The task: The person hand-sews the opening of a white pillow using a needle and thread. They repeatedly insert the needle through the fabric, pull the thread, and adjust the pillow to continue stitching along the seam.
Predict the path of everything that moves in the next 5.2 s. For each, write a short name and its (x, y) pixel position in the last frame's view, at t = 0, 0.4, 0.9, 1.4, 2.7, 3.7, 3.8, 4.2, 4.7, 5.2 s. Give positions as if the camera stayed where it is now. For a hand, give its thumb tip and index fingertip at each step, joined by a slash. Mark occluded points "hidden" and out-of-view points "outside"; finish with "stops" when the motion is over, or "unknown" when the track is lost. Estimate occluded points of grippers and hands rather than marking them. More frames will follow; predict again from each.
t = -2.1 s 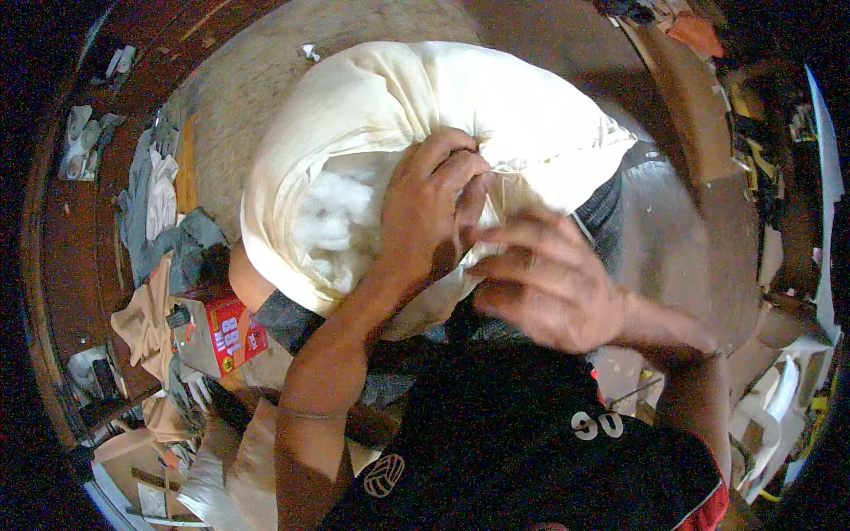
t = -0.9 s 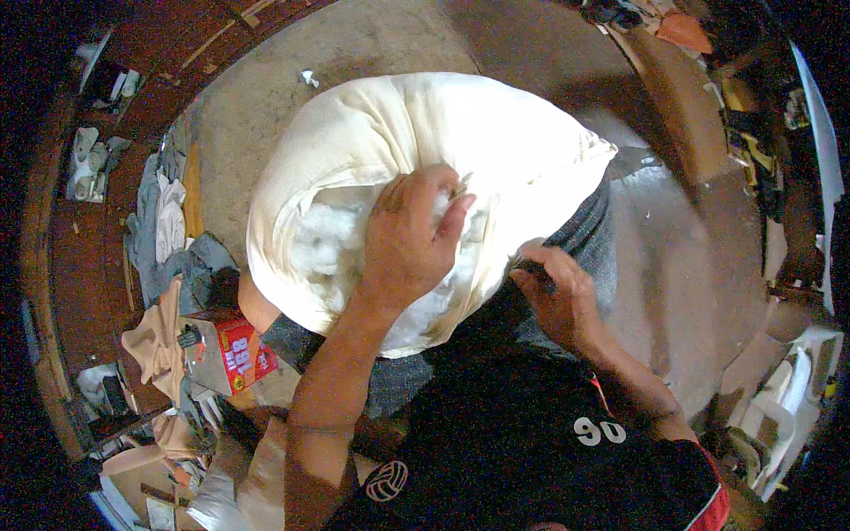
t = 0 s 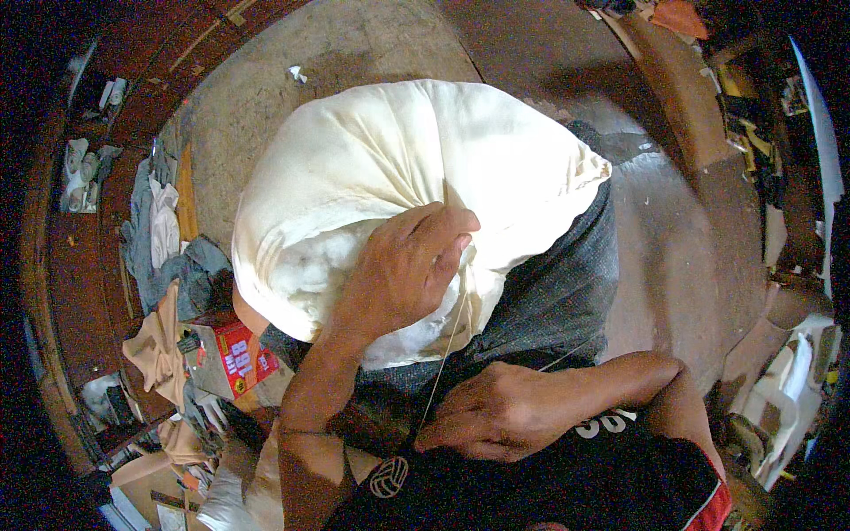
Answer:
white stuffed pillow: (409, 206) (411, 199) (413, 202) (435, 195) (417, 204) (379, 217) (354, 244) (389, 203) (374, 206) (389, 205)
sewing needle with thread: (420, 433) (392, 471) hidden hidden (505, 306) hidden hidden hidden hidden hidden
left hand: (458, 240)/(464, 227) (466, 222)/(471, 214) (459, 220)/(465, 207) (485, 223)/(467, 200) (345, 348)/(289, 300) (256, 306)/(257, 293) (250, 317)/(253, 303) (263, 296)/(260, 290) (199, 317)/(209, 306) (381, 155)/(400, 109)
right hand: (458, 451)/(424, 442) (440, 479)/(414, 470) (589, 182)/(598, 178) (611, 142)/(607, 144) (515, 302)/(513, 284) (391, 299)/(352, 264) (407, 324)/(345, 286) (328, 283)/(323, 265) (410, 253)/(376, 225) (514, 263)/(496, 247)

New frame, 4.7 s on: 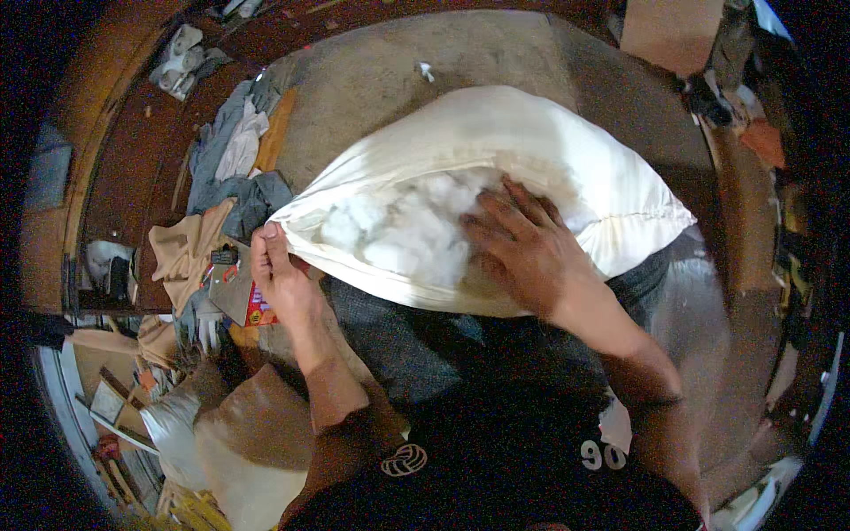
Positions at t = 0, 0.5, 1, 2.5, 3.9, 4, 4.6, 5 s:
white stuffed pillow: (485, 206) (505, 206) (504, 206) (523, 218) (549, 220) (537, 219) stops
sewing needle with thread: hidden hidden hidden hidden (665, 393) (662, 390) (674, 378) (759, 344)
left hand: (271, 227)/(284, 224) (515, 166)/(545, 138) (485, 228)/(508, 211) (553, 238)/(561, 218) (600, 312)/(628, 269) (610, 349)/(643, 302) (606, 359)/(606, 360) (607, 373)/(628, 350)
right hand: (493, 259)/(477, 223) (579, 297)/(573, 277) (515, 283)/(514, 262) (667, 252)/(671, 234) (663, 403)/(660, 393) (663, 402)/(659, 391) (671, 389)/(670, 384) (748, 359)/(754, 343)

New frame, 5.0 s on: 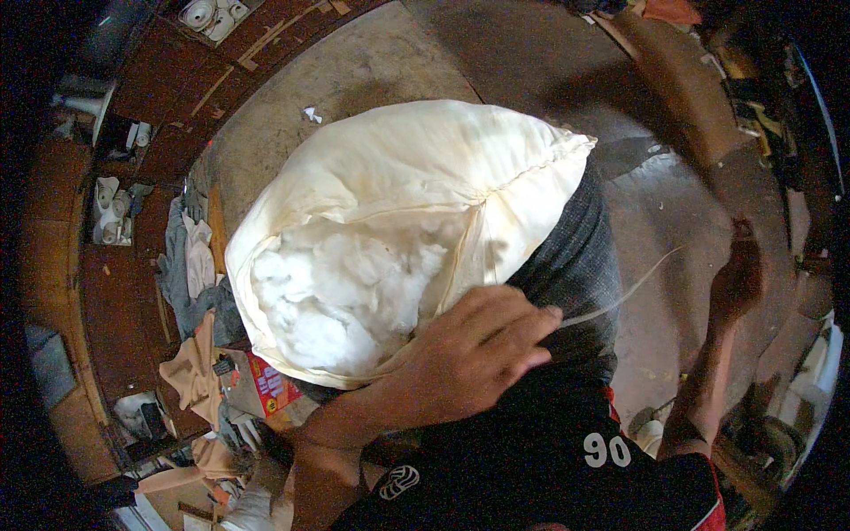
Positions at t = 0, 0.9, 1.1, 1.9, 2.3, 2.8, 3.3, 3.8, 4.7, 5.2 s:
white stuffed pillow: (402, 228) (387, 225) (383, 226) (384, 229) stops
sewing needle with thread: (734, 228) (509, 189) (499, 182) (496, 181) (473, 182) (473, 183) (475, 176) (468, 184) stops
left hand: (534, 351)/(547, 320) (441, 237)/(434, 221) (434, 221)/(426, 209) (427, 216)/(431, 195) (431, 212)/(433, 200) (434, 215)/(434, 196) (464, 248)/(448, 236) (449, 247)/(442, 241) (449, 244)/(436, 236) (460, 239)/(448, 232)
right hand: (738, 239)/(737, 218) (527, 190)/(518, 174) (519, 180)/(512, 168) (515, 180)/(504, 171) (498, 182)/(487, 177) (502, 170)/(486, 173) (499, 154)/(479, 164) (484, 162)/(469, 176) (478, 174)/(469, 187) (484, 166)/(473, 180)

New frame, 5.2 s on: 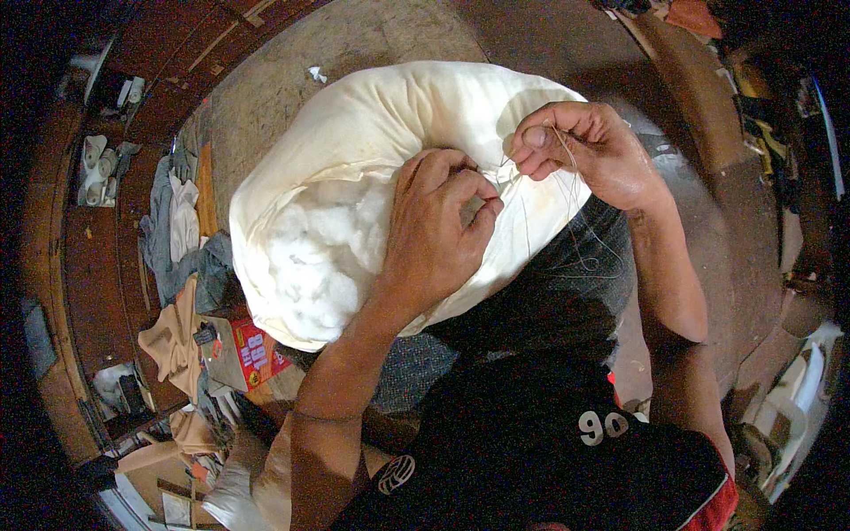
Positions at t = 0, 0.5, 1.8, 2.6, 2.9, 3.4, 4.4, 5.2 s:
sewing needle with thread: (510, 157) (509, 157) (507, 164) (510, 162) (511, 161) (509, 165) (506, 190) (674, 367)
left hand: (493, 207)/(482, 198) (487, 215)/(484, 201) (487, 208)/(479, 200) (487, 201)/(481, 191) (489, 203)/(482, 193) (491, 199)/(481, 190) stops
right hand: (532, 134)/(517, 147) (532, 130)/(517, 146) (538, 151)/(513, 156) (522, 143)/(513, 153) (535, 146)/(515, 150) (522, 149)/(512, 158) (533, 248)/(517, 228) (670, 365)/(677, 362)

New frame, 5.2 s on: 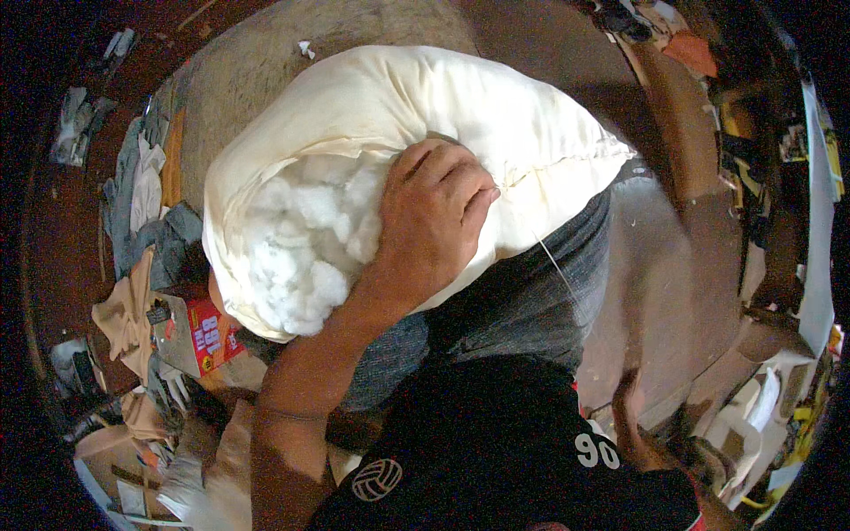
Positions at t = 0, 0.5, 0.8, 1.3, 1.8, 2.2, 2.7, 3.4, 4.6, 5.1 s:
sewing needle with thread: (630, 377) (630, 309) (538, 225) (514, 230) (560, 266) (569, 183) (545, 167) (510, 147) (499, 148) (499, 143)
left hand: (487, 195)/(478, 192) (483, 189)/(481, 172) (459, 175)/(464, 148) (446, 174)/(463, 157) (449, 186)/(462, 162) (451, 174)/(459, 151) (442, 177)/(460, 153) (451, 170)/(462, 147) unknown
right hand: (626, 375)/(632, 372) (627, 315)/(634, 311) (537, 233)/(545, 213) (512, 242)/(518, 231) (557, 284)/(556, 250) (586, 213)/(578, 180) (567, 173)/(549, 142) (537, 148)/(522, 141) (527, 148)/(513, 145) (529, 124)/(511, 131)

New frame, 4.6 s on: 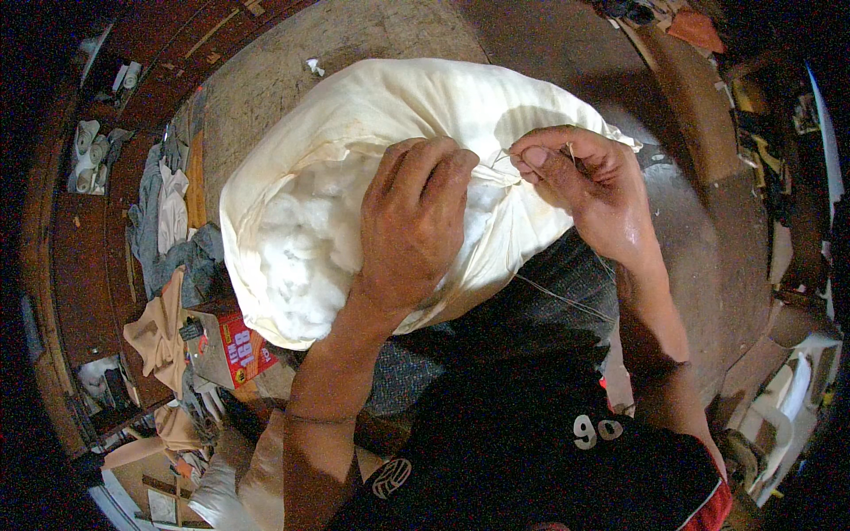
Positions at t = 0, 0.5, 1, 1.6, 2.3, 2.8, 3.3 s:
right hand: (532, 154)/(519, 152) (532, 130)/(517, 138) (525, 121)/(513, 130) (521, 128)/(509, 144) (518, 146)/(507, 157) (518, 158)/(505, 164) (521, 156)/(505, 163)

